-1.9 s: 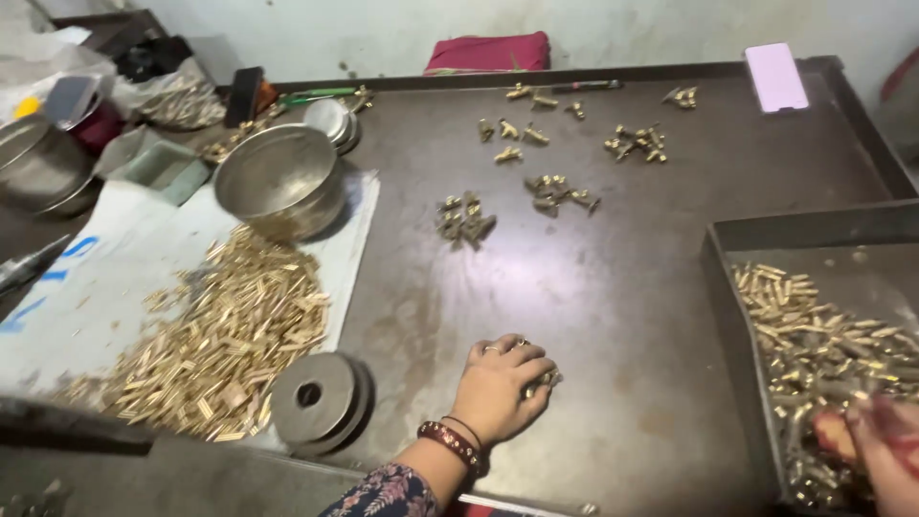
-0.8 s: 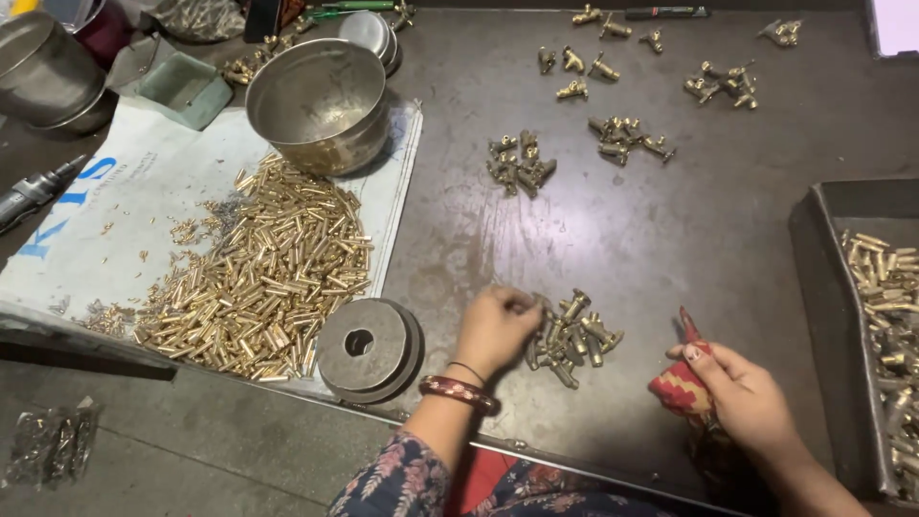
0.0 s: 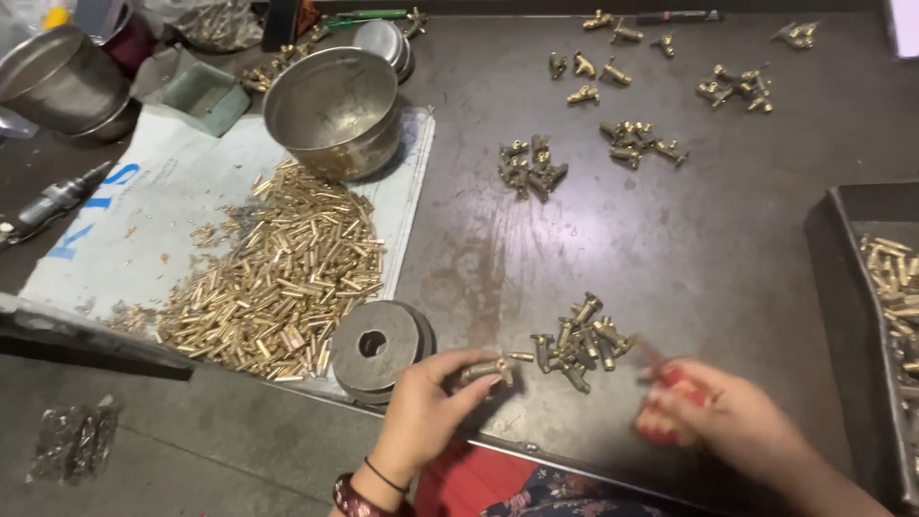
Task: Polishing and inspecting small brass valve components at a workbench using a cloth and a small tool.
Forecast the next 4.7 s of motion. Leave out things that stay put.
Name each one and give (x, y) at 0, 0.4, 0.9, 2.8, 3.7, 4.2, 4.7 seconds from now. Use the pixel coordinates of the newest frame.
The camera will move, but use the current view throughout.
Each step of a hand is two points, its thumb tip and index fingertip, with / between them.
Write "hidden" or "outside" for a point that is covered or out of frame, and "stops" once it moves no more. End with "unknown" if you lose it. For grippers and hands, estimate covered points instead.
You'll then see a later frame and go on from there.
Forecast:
red patterned cloth: (669, 406) (616, 438) (558, 462) hidden hidden (594, 492) (610, 504)
flanged brass valve part: (485, 372) (510, 397) hidden hidden hidden (599, 428) (595, 441)
left hand: (490, 384)/(492, 357) (513, 419)/(526, 385) (547, 305)/(577, 294) (619, 298)/(634, 293) (646, 344)/(664, 329) (651, 363)/(685, 337) (640, 391)/(678, 392)
right hand: (655, 394)/(642, 383) (594, 446)/(593, 440) (545, 431)/(547, 433) unknown

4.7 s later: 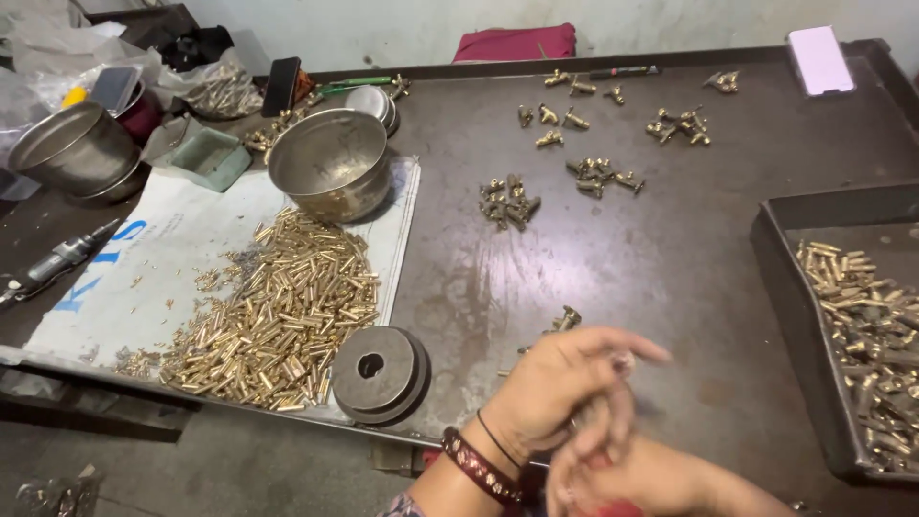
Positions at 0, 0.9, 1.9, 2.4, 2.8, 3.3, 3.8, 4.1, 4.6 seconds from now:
red patterned cloth: (609, 503) (611, 457) (604, 467) (626, 463) (630, 468) (600, 473) (621, 474) (636, 473) (627, 473)
flanged brass valve part: (580, 419) (539, 356) (407, 355) (439, 376) (453, 393) (471, 392) (478, 428) (487, 432) (491, 412)
left hand: (614, 369)/(647, 370) (515, 326)/(544, 325) (421, 348)/(421, 325) (450, 375)/(452, 352) (466, 392)/(469, 369) (445, 368)/(479, 353) (457, 418)/(482, 412) (467, 418)/(491, 416) (476, 400)/(500, 397)
right hand: (566, 450)/(560, 439) (588, 469)/(570, 483) (588, 450)/(572, 443) (601, 478)/(581, 484) (603, 480)/(581, 488) (612, 435)/(581, 424) (630, 459)/(610, 441) (641, 456)/(626, 434) (631, 457)/(619, 437)

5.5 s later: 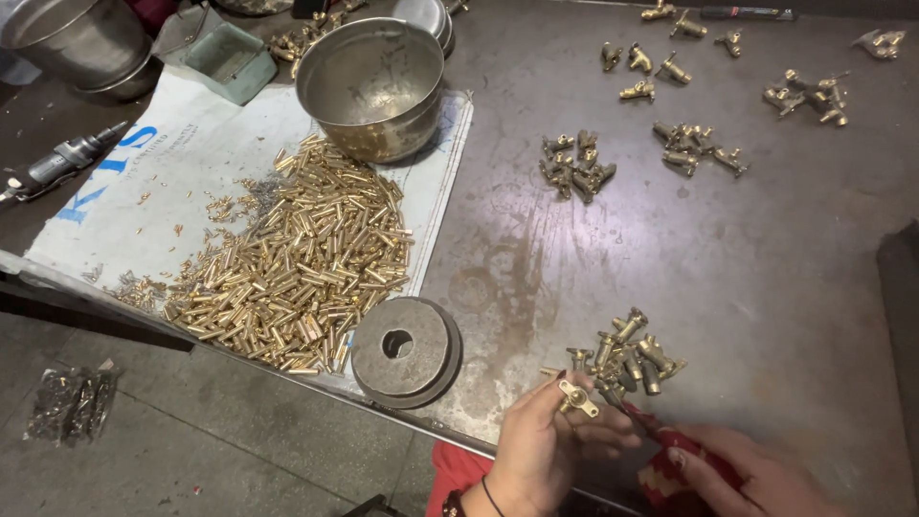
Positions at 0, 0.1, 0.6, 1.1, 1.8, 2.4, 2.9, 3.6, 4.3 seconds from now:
red patterned cloth: (681, 471) (686, 471) (692, 474) (697, 471) (707, 480) (709, 495) outside outside (728, 480)
flanged brass valve part: (577, 398) (584, 397) (606, 406) (599, 422) (588, 449) (552, 403) (555, 385) (653, 432) hidden
left hand: (561, 377)/(589, 383) (570, 377)/(598, 385) (596, 378)/(622, 390) (471, 353)/(481, 335) (638, 456)/(643, 417) (596, 394)/(591, 357) (543, 348)/(557, 336) (629, 397)/(656, 367) (541, 331)/(542, 307)
right hand: (684, 460)/(677, 430) (687, 460)/(678, 426) (697, 460)/(686, 430) (702, 461)/(688, 431) (697, 485)/(691, 440) (709, 496)/(704, 451) (747, 478)/(689, 458) (746, 491)/(681, 490) (749, 456)/(719, 433)

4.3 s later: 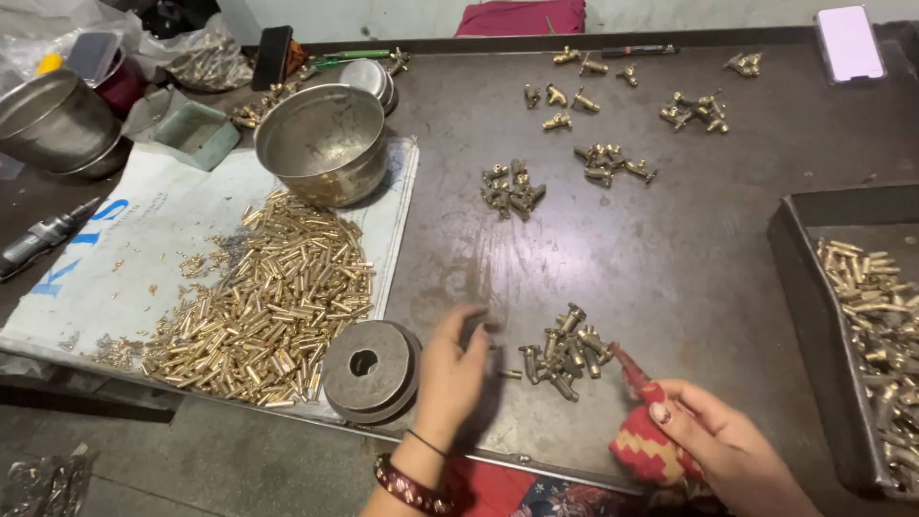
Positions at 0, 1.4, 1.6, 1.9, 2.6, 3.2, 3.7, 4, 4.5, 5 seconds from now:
red patterned cloth: (655, 438) (672, 394) (681, 405) (657, 376) (658, 365) (603, 369) (595, 375) (626, 365) (660, 407) (682, 387)
pointed wooden stick: hidden hidden hidden hidden hidden (706, 346) outside (669, 363) (708, 297) (801, 252)
left hand: (482, 331)/(482, 311) (656, 352)/(661, 341) (649, 331)/(658, 318) (613, 318)/(626, 287) (556, 299)/(556, 273) (484, 267)/(478, 249) (535, 300)/(541, 287) (588, 330)/(606, 307) (666, 367)/(662, 312) (574, 385)/(589, 373)
right hand: (666, 413)/(645, 400) (735, 342)/(717, 307) (677, 348)/(664, 320) (680, 335)/(666, 311) (711, 337)/(693, 320) (695, 339)/(680, 328) outside (610, 404)/(645, 339) (663, 316)/(655, 309) (723, 264)/(705, 262)

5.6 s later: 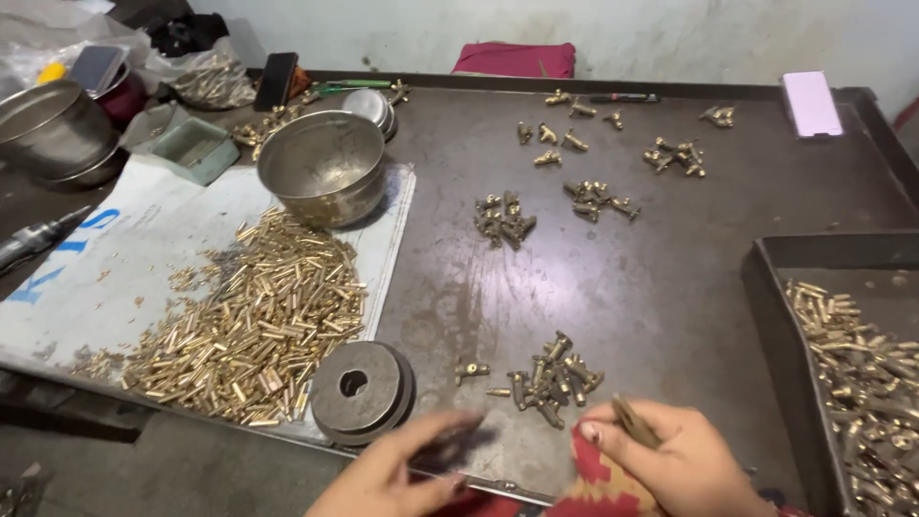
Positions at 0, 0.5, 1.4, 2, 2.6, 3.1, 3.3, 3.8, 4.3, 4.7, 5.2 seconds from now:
red patterned cloth: (603, 481) (614, 477) (616, 467) (610, 468) (609, 473) (612, 473) (615, 474) (621, 476) (620, 464) (622, 454) (611, 455)
pointed wooden stick: (636, 424) (676, 432) (678, 395) (621, 432) (624, 435) (637, 427) (632, 423) (623, 420) (671, 433) (657, 423) (642, 411)
left hand: (464, 491)/(480, 434) (582, 449)/(592, 436) (597, 413)/(602, 405) (592, 421)/(612, 416) (605, 424)/(619, 416) (613, 412)/(617, 418) (613, 418)/(608, 423) (611, 421)/(600, 426) (607, 397)/(615, 408) (605, 400)/(609, 403) (589, 402)/(588, 399)
right hand: (600, 427)/(591, 421) (620, 424)/(615, 411) (657, 406)/(649, 382) (643, 452)/(621, 449) (646, 456)/(628, 403) (641, 446)/(636, 434) (638, 447)/(638, 434) (640, 426)/(619, 435) (632, 418)/(643, 403) (638, 419)/(621, 386) (633, 419)/(616, 411)

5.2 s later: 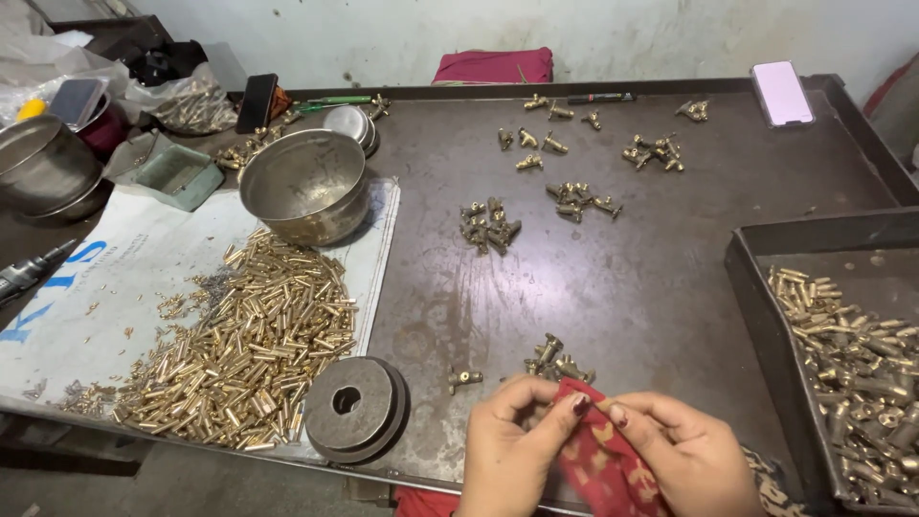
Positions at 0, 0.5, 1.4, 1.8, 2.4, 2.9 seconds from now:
pointed wooden stick: (629, 411) (617, 401) (617, 417) (631, 428) (606, 405) (597, 392)
left hand: (576, 405)/(575, 402) (566, 403)/(578, 378) (595, 412)/(591, 415) (589, 416)/(594, 411) (590, 412)/(604, 405) (557, 384)/(573, 366)
right hand: (624, 418)/(607, 411) (619, 416)/(622, 396) (617, 430)/(610, 411) (608, 424)/(625, 408) (625, 416)/(590, 423) (621, 417)/(610, 406)

